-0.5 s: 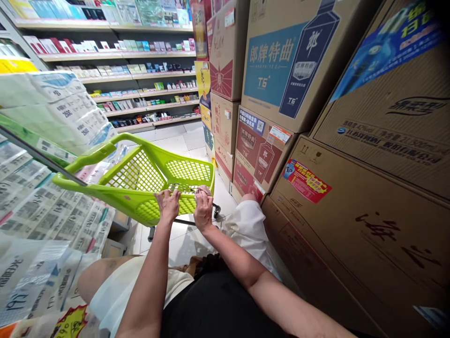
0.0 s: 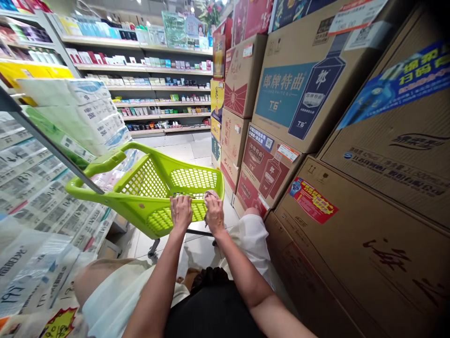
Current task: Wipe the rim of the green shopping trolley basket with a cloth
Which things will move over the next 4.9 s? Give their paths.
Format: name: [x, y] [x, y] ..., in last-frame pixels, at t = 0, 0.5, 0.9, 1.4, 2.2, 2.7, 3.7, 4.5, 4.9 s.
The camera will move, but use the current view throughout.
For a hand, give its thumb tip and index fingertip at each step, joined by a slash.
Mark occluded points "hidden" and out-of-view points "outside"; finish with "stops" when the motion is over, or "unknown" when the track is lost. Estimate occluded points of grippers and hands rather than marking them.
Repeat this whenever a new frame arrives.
pinkish-grey cloth: [210, 196] [212, 194] [206, 195] [173, 195] [145, 201] [155, 202] [208, 193] [224, 199] [222, 198]
left hand: [189, 199]/[191, 197] [174, 207]/[181, 197] [165, 210]/[171, 198] [145, 210]/[151, 200] [121, 208]/[108, 196] [144, 203]/[153, 190] [185, 195]/[189, 191] [193, 193]/[193, 195] [195, 193]/[194, 196]
right hand: [214, 207]/[208, 196] [209, 199]/[203, 193] [202, 199]/[197, 192] [182, 203]/[174, 195] [152, 212]/[145, 206] [155, 214]/[152, 205] [206, 199]/[202, 195] [225, 201]/[230, 193] [227, 199]/[232, 194]

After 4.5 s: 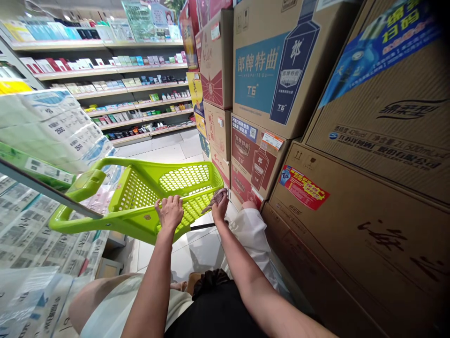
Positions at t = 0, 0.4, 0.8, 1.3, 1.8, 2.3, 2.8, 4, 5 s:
pinkish-grey cloth: [217, 199] [214, 199] [213, 202] [214, 206] [214, 196] [213, 190] [211, 195] [214, 192] [198, 198]
left hand: [181, 199]/[181, 201] [183, 199]/[183, 202] [185, 200]/[184, 203] [189, 200]/[188, 203] [188, 201]/[188, 203] [172, 197]/[165, 207] [172, 197]/[165, 208] [170, 197]/[164, 209] [171, 195]/[166, 206]
right hand: [217, 202]/[222, 192] [219, 199]/[224, 192] [218, 202]/[220, 196] [215, 204]/[216, 199] [217, 198]/[221, 190] [213, 193]/[217, 188] [203, 202]/[211, 191] [207, 187]/[209, 183] [193, 205]/[194, 199]

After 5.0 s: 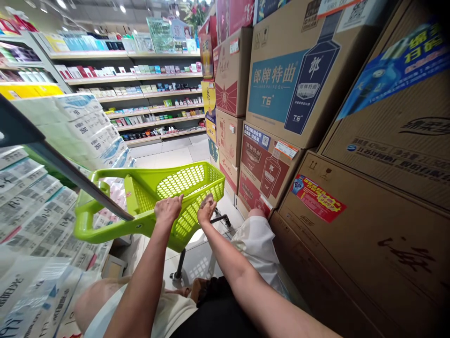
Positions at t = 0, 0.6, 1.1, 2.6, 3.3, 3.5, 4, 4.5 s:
pinkish-grey cloth: [207, 201] [205, 199] [201, 195] [178, 198] [148, 210] [172, 204] [181, 209] [196, 198]
left hand: [182, 196]/[176, 207] [182, 197]/[178, 205] [171, 207]/[175, 207] [159, 212]/[166, 202] [130, 213]/[124, 203] [130, 213]/[125, 204] [133, 212]/[126, 202] [134, 210]/[127, 200]
right hand: [201, 207]/[202, 202] [200, 205]/[201, 199] [197, 207]/[198, 199] [185, 208]/[179, 197] [157, 218]/[151, 212] [169, 216]/[166, 204] [179, 221]/[182, 207] [198, 201]/[193, 196]

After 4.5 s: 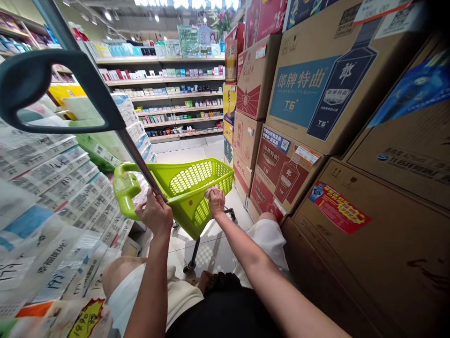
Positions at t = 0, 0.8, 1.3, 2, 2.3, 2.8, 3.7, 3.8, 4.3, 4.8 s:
green shopping trolley: [179, 192] [178, 192] [177, 192] [181, 189] [182, 187] [183, 186] [176, 187] [175, 187] [167, 195] [170, 195]
pinkish-grey cloth: [210, 193] [186, 210] [193, 211] [203, 211] [199, 199] [205, 207] [200, 184] [200, 182] [193, 182] [192, 178]
left hand: [158, 196]/[152, 187] [159, 200]/[153, 187] [166, 202]/[162, 185] [180, 198]/[174, 182] [183, 197]/[177, 182] [189, 196]/[187, 188] [184, 195]/[185, 205] [184, 196]/[186, 204] [186, 201]/[184, 196] [189, 198]/[186, 195]
right hand: [212, 197]/[207, 192] [182, 220]/[183, 210] [182, 218]/[190, 205] [194, 215]/[199, 204] [190, 211]/[196, 201] [196, 216]/[201, 203] [203, 193]/[196, 187] [203, 191]/[195, 188] [197, 181]/[189, 180] [198, 181]/[188, 174]

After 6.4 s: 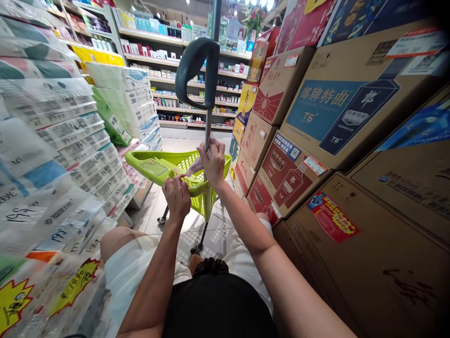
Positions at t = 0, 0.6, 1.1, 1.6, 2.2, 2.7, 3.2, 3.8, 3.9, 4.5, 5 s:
green shopping trolley: [183, 177] [184, 173] [186, 173] [189, 173] [186, 172] [190, 173] [190, 172] [189, 167] [188, 165] [189, 156] [189, 152]
pinkish-grey cloth: [200, 160] [201, 183] [200, 187] [216, 188] [205, 187] [217, 181] [227, 180] [228, 179] [228, 175] [227, 169] [226, 169]
left hand: [183, 182]/[187, 178] [182, 183]/[183, 181] [183, 194]/[186, 182] [182, 186]/[183, 177] [163, 173]/[166, 167] [187, 175]/[182, 168] [190, 174]/[184, 168] [190, 174]/[184, 167] [189, 174]/[184, 166] [192, 172]/[186, 162] [196, 170]/[187, 160]
right hand: [200, 147]/[204, 141] [199, 194]/[196, 184] [203, 197]/[196, 192] [215, 195]/[209, 189] [207, 193]/[201, 189] [218, 191]/[209, 185] [229, 191]/[218, 182] [227, 189]/[219, 180] [228, 186]/[219, 177] [229, 177]/[221, 172] [228, 177]/[220, 171]

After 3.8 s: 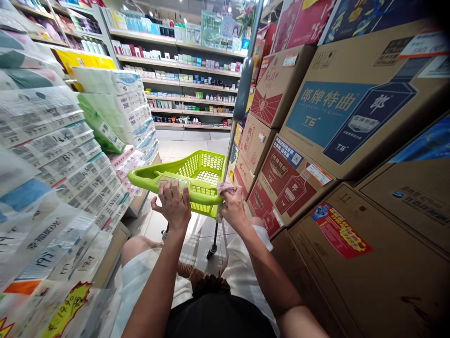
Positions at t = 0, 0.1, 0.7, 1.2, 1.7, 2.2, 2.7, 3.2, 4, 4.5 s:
green shopping trolley: [184, 180] [183, 178] [184, 167] [184, 162] [186, 160] [188, 162] [188, 161] [188, 161] [194, 160] [196, 160]
pinkish-grey cloth: [226, 190] [227, 186] [226, 178] [225, 178] [229, 172] [230, 169] [224, 168] [223, 167] [229, 178] [232, 182]
left hand: [185, 188]/[179, 180] [184, 188]/[178, 179] [188, 184]/[181, 174] [192, 183]/[182, 171] [197, 182]/[184, 169] [183, 167]/[176, 165] [183, 167]/[176, 167] [185, 167]/[178, 168] [191, 167]/[185, 168] [192, 168]/[186, 165]
right hand: [226, 201]/[217, 191] [227, 198]/[218, 189] [228, 187]/[219, 182] [227, 187]/[218, 181] [231, 186]/[223, 180] [235, 178]/[227, 171] [225, 176]/[218, 171] [228, 176]/[221, 170] [225, 181]/[225, 179] [227, 187]/[225, 180]

